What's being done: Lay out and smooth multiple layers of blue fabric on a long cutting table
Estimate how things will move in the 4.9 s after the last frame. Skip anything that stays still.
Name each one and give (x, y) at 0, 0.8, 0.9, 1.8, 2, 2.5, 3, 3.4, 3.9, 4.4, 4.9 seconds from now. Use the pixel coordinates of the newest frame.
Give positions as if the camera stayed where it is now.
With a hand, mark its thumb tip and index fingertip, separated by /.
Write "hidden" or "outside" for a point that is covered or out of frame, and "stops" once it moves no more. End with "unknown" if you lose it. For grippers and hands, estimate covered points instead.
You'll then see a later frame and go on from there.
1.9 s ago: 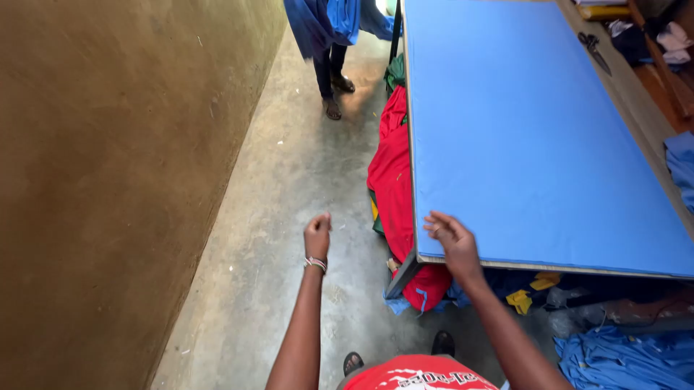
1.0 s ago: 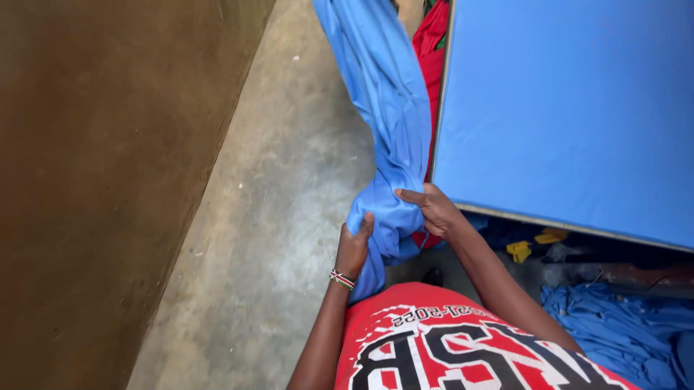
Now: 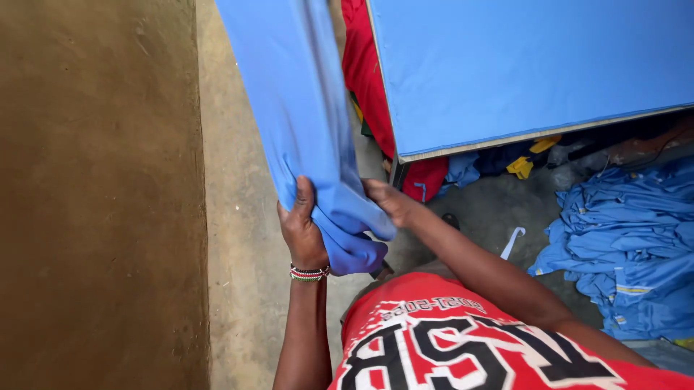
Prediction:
blue fabric sheet: (304, 125) (334, 102) (333, 110) (331, 87) (355, 83) (344, 59) (350, 60) (343, 64) (336, 88) (340, 94) (355, 96)
left hand: (295, 175)/(290, 174) (345, 167)/(341, 165) (370, 177)/(367, 180) (336, 161)/(338, 160) (281, 176)/(287, 173) (358, 154)/(363, 157) (371, 160)/(374, 167) (372, 158)/(375, 167) (364, 163)/(374, 167) (359, 173)/(368, 172) (366, 177)/(368, 186)
right hand: (374, 190)/(366, 181) (373, 224)/(373, 209) (362, 221)/(368, 209) (410, 156)/(408, 153) (478, 100)/(475, 108) (371, 162)/(375, 160) (384, 169)/(385, 167) (387, 168)/(386, 165) (379, 174)/(379, 171) (372, 181)/(372, 178) (365, 199)/(371, 203)

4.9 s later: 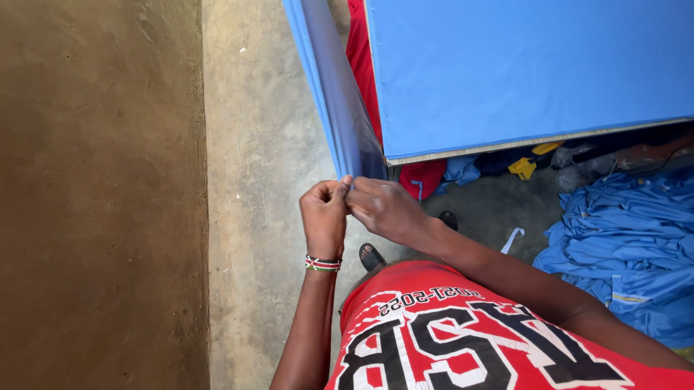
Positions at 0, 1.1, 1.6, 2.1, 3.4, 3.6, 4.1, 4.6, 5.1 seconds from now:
blue fabric sheet: (336, 97) (113, 79) (105, 81) (91, 59) (458, 39) (495, 32) outside (470, 1) (469, 25)
right hand: (347, 201)/(352, 206) (315, 202)/(300, 213) (315, 240)/(318, 249) (373, 185)/(374, 188) outside outside (679, 60)/(690, 74) (680, 75)/(690, 78) (680, 90)/(692, 93)

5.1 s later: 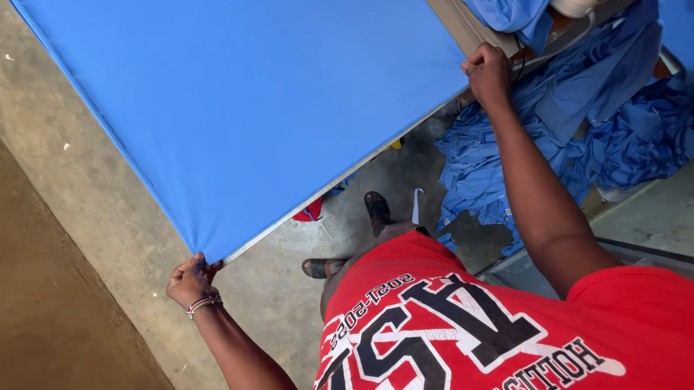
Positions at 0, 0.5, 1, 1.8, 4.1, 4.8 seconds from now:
blue fabric sheet: (239, 97) (239, 91) (251, 48) stops
left hand: (201, 254)/(195, 264) (209, 197)/(179, 201) (250, 173)/(213, 164) (192, 205)/(158, 212) (188, 183)/(158, 191) (194, 189)/(162, 195)
right hand: (463, 64)/(471, 66) (463, 64)/(472, 63) (388, 38)/(388, 1) (387, 26)/outside outside (406, 47)/(413, 9)

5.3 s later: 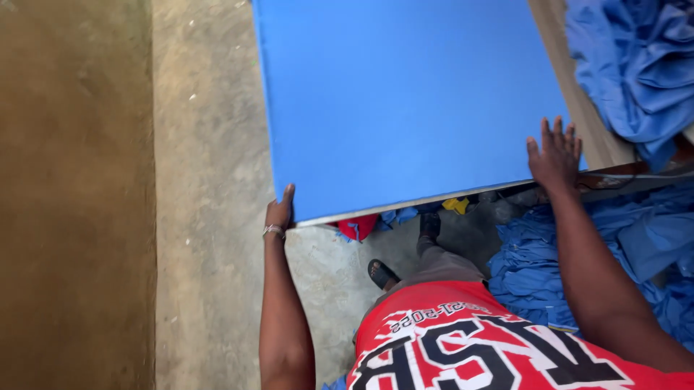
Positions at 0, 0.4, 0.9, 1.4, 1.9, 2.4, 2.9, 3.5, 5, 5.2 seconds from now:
left hand: (291, 186)/(293, 198) (287, 188)/(291, 196) (300, 121)/(271, 106) (296, 93)/(275, 77) (298, 108)/(269, 90) (280, 170)/(283, 180) (286, 189)/(289, 190) (289, 191)/(288, 192) (290, 203)/(286, 197) (289, 204)/(285, 198)
right hand: (530, 140)/(546, 119) (533, 140)/(546, 119) (534, 137)/(547, 116) (536, 131)/(550, 114) (533, 146)/(546, 124) (405, 245)/(413, 228) (417, 267)/(416, 253) (452, 239)/(441, 227) (421, 197)/(423, 177) (423, 197)/(424, 177)

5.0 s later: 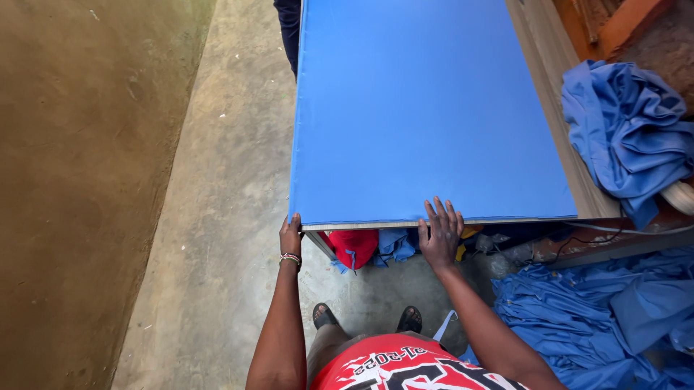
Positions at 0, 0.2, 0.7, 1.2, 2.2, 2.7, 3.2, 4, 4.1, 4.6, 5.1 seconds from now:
blue fabric sheet: hidden hidden hidden hidden (103, 2) (103, 2) (198, 89) (183, 177) (180, 176) (121, 191) (139, 162)
left hand: (298, 212)/(295, 207) (297, 213)/(294, 208) (300, 214)/(297, 207) (315, 218)/(306, 206) (288, 347)/(292, 341) (294, 320)/(296, 308) (242, 141)/(232, 129) (149, 231)/(146, 258) (124, 229)/(124, 255) (21, 240)/(16, 266) (207, 262)/(203, 273)
right hand: (421, 220)/(424, 202) (422, 221)/(425, 203) (423, 223)/(428, 206) (374, 260)/(398, 248) (355, 331)/(361, 343) (317, 296)/(321, 290) (201, 144)/(200, 146) (233, 247)/(246, 229) (272, 259)/(275, 252) (281, 287)/(284, 273) (186, 255)/(183, 269)

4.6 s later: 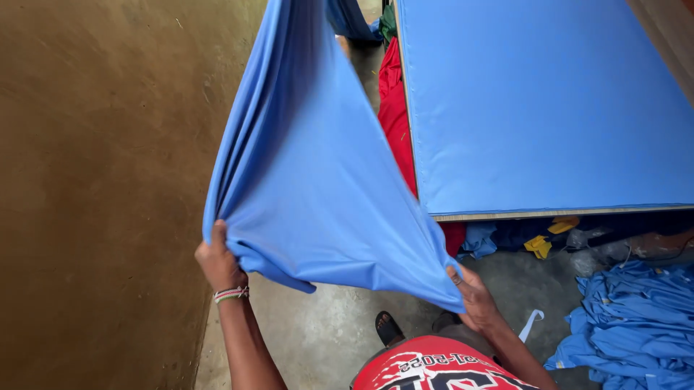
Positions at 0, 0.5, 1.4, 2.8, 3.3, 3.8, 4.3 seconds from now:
blue fabric sheet: (309, 173) (369, 138) (373, 148) (387, 143) (421, 155) (417, 140) (390, 110)
left hand: (219, 222)/(218, 246) (393, 241)/(390, 252) (395, 216)/(379, 206) (303, 242)/(310, 233) (330, 236)/(333, 248) (333, 233)/(334, 247) (425, 230)/(429, 239)
right hand: (451, 269)/(437, 258) (414, 229)/(407, 243) (416, 296)/(425, 306) (520, 211)/(518, 213) (533, 204)/(535, 202) (556, 207)/(560, 210) (440, 233)/(437, 230)

